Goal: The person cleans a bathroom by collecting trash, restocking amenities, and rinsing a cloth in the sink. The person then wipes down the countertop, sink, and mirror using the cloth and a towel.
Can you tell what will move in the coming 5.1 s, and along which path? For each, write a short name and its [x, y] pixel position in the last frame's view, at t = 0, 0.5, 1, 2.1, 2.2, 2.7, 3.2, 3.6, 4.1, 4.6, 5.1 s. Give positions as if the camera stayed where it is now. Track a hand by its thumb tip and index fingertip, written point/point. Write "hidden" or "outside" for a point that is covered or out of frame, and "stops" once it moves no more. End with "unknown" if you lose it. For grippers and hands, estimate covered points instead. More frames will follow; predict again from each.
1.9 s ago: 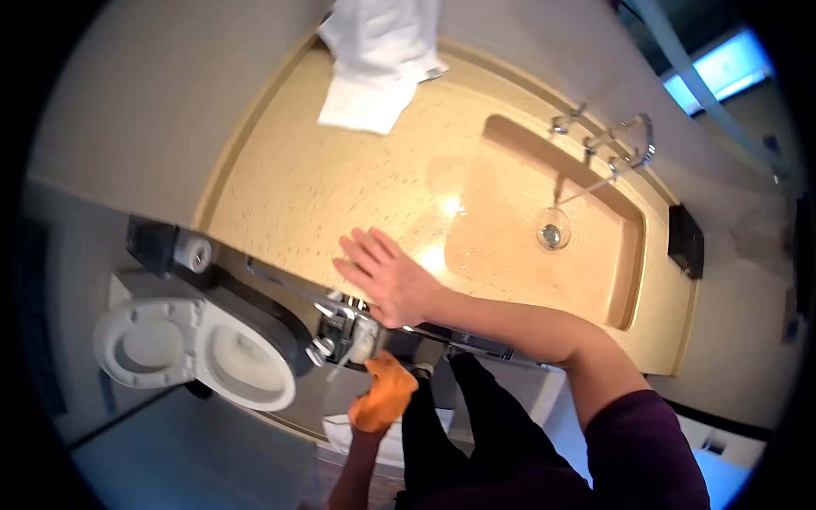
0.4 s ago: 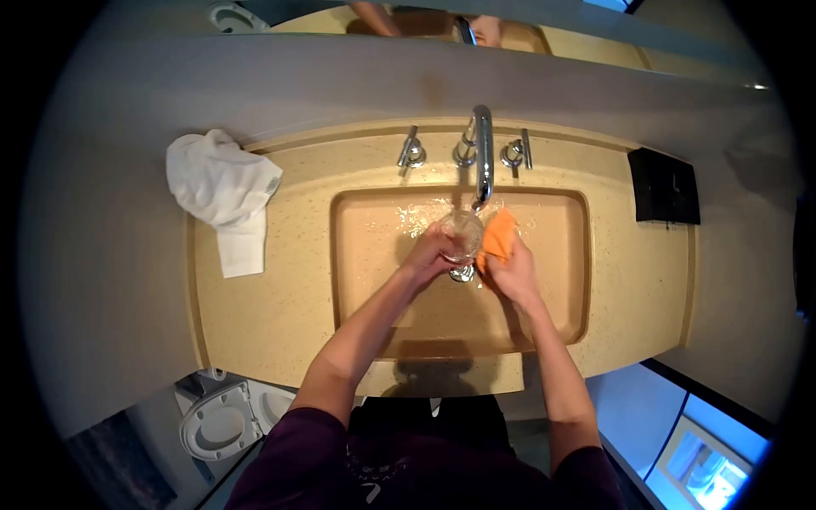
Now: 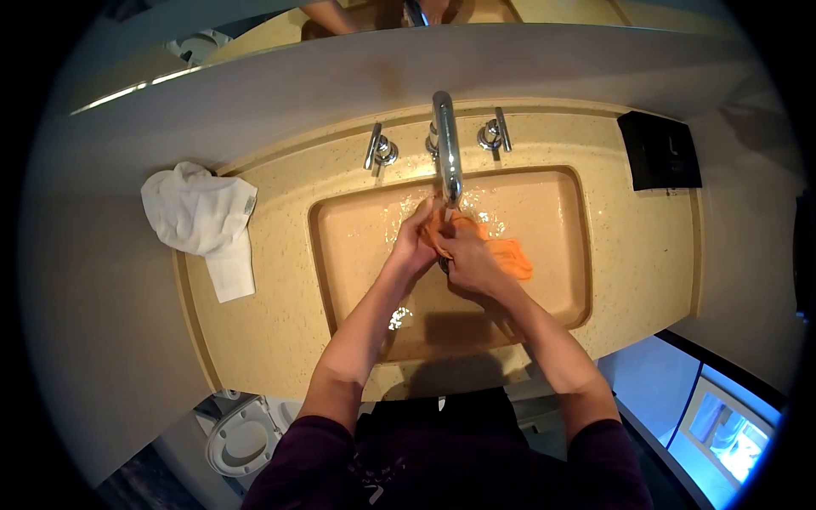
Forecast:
orange cloth: [491, 250] [500, 252] [483, 253] [473, 259] [472, 252] [457, 268] [459, 256] [413, 309] [422, 221] [517, 279] [477, 294]
clear glass dish: [436, 231] [431, 234] [446, 233] [453, 233] [454, 225] [451, 244] [280, 278] [229, 269] stops
left hand: [432, 198]/[445, 203] [424, 196]/[440, 205] [444, 221]/[445, 216] [450, 226]/[454, 208] [452, 217]/[455, 200] [462, 280]/[439, 215] [297, 287]/[258, 269] [244, 267]/[207, 265] [363, 274]/[366, 264] [470, 286]/[464, 286] [428, 300]/[422, 289]
right hand: [449, 253]/[438, 233] [441, 245]/[434, 221] [477, 235]/[472, 232] [464, 215]/[469, 205] [467, 215]/[473, 203] [447, 246]/[440, 242] [475, 284]/[471, 245] [434, 323]/[411, 299] [442, 242]/[435, 209] [511, 299]/[527, 277] [521, 294]/[523, 285]

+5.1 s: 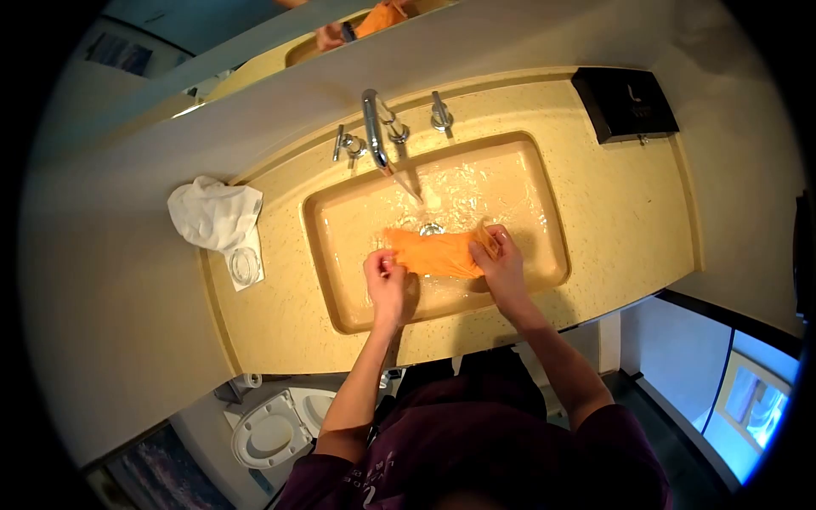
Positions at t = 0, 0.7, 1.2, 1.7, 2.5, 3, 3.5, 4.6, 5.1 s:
orange cloth: [436, 252] [455, 295] [385, 292] [385, 279] [377, 245] [413, 213] [428, 255] [445, 224] [401, 243]
left hand: [399, 265]/[393, 256] [440, 279]/[442, 274] [364, 291]/[367, 283] [348, 281]/[356, 274] [266, 263]/[273, 256] [329, 254]/[335, 256] [349, 241]/[345, 228] [394, 225]/[395, 215] [371, 251]/[376, 237]
right hand: [470, 245]/[473, 238] [468, 286]/[463, 276] [417, 294]/[415, 285] [409, 296]/[408, 279] [494, 215]/[490, 208] [518, 216]/[516, 206] [506, 201]/[506, 196] [481, 298]/[477, 293] [448, 230]/[431, 231]

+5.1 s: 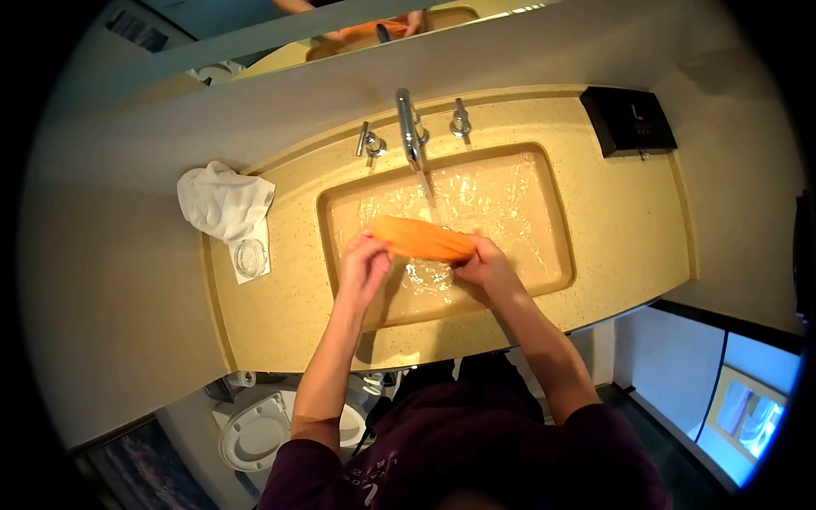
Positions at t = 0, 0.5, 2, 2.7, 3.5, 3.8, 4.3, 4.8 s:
orange cloth: [421, 238] [427, 241] [502, 243] [492, 258] [449, 268] [425, 265] [411, 279] [416, 239]
left hand: [395, 242]/[400, 230] [412, 207]/[423, 204] [415, 220]/[416, 214] [438, 244]/[441, 238] [436, 231]/[458, 231] [426, 211]/[435, 211] [433, 232]/[431, 218] [364, 216]/[403, 195]
right hand: [463, 230]/[446, 231] [437, 230]/[422, 237] [513, 236]/[492, 230] [501, 253]/[480, 251] [467, 268]/[437, 266] [425, 268]/[417, 276] [397, 277]/[403, 274] [443, 237]/[402, 238]

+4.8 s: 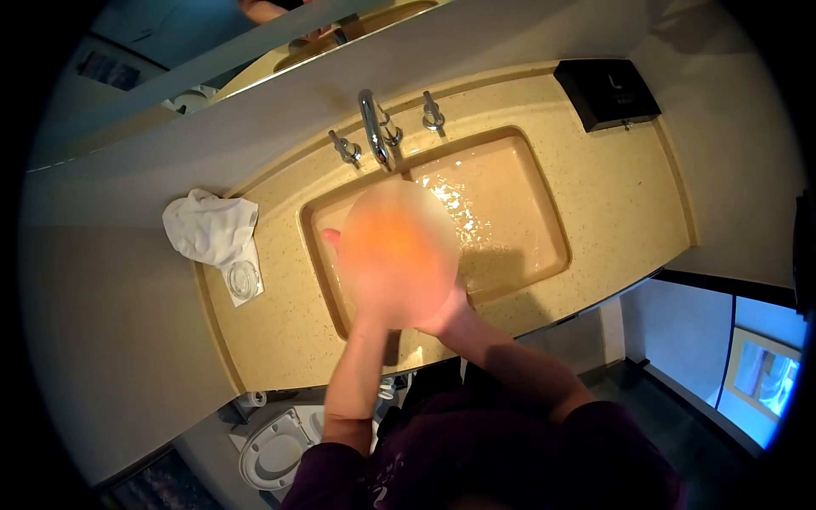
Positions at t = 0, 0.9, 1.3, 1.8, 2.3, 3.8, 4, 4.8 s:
orange cloth: [393, 242] [403, 264] [409, 268] [420, 273] [407, 269] hidden hidden [470, 327]
left hand: [338, 226]/[374, 199] [396, 223]/[409, 223] [394, 247]/[406, 252] [413, 263]/[407, 255] [396, 251]/[403, 245] [465, 244]/[457, 248] [469, 249]/[458, 251] [455, 313]/[467, 310]
right hand: [420, 236]/[378, 243] [386, 273]/[395, 264] [422, 273]/[422, 256] [424, 254]/[418, 265] [412, 243]/[401, 241] [403, 310]/[408, 306] [391, 308]/[397, 305] [465, 353]/[485, 317]

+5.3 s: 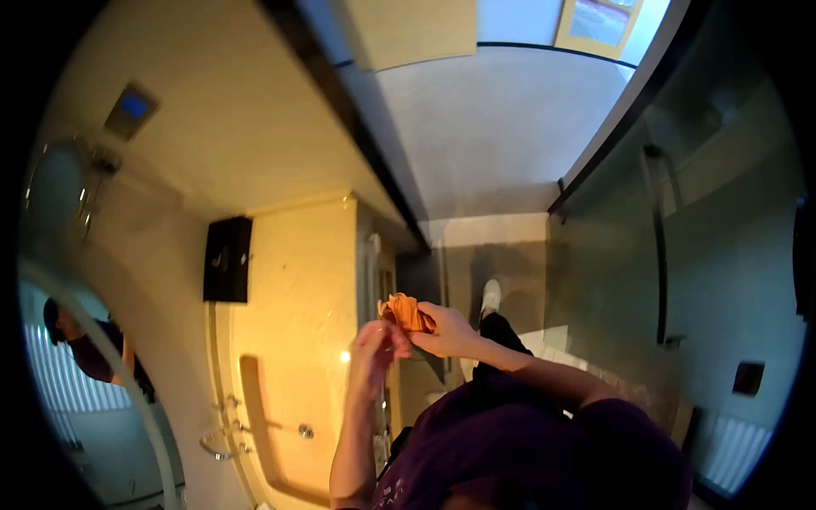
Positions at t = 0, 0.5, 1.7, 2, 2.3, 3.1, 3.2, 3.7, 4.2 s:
orange cloth: [405, 314] [537, 126] [396, 3] outside [311, 22] [255, 54] [252, 56] [243, 54] [243, 52]
left hand: [379, 326]/[387, 330] [520, 110]/[530, 121] outside/[390, 2] outside [297, 25]/[303, 24] [245, 62]/[248, 61] [243, 63]/[247, 62] [235, 62]/[239, 61] [234, 61]/[238, 61]
right hand: [411, 336]/[419, 317] [529, 112]/[521, 116] outside outside outside [235, 56]/[232, 54] [227, 62]/[226, 59] [222, 75]/[226, 68] [222, 74]/[228, 66]

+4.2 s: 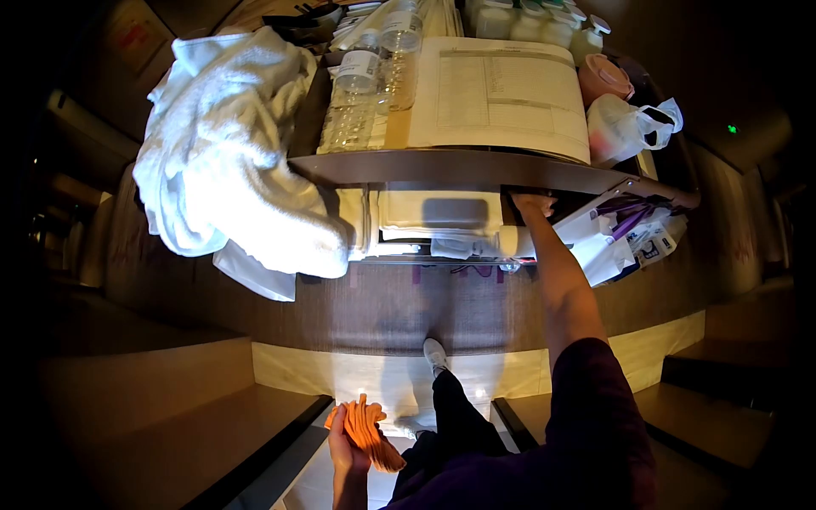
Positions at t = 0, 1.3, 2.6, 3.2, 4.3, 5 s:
orange cloth: [367, 433] outside outside outside [147, 461] [147, 461]
left hand: [339, 408]/[357, 402] outside outside outside [135, 475]/[134, 473] [102, 419]/[99, 415]
right hand: [509, 186]/[545, 191] outside outside outside [137, 459]/[132, 454] [105, 424]/[104, 422]

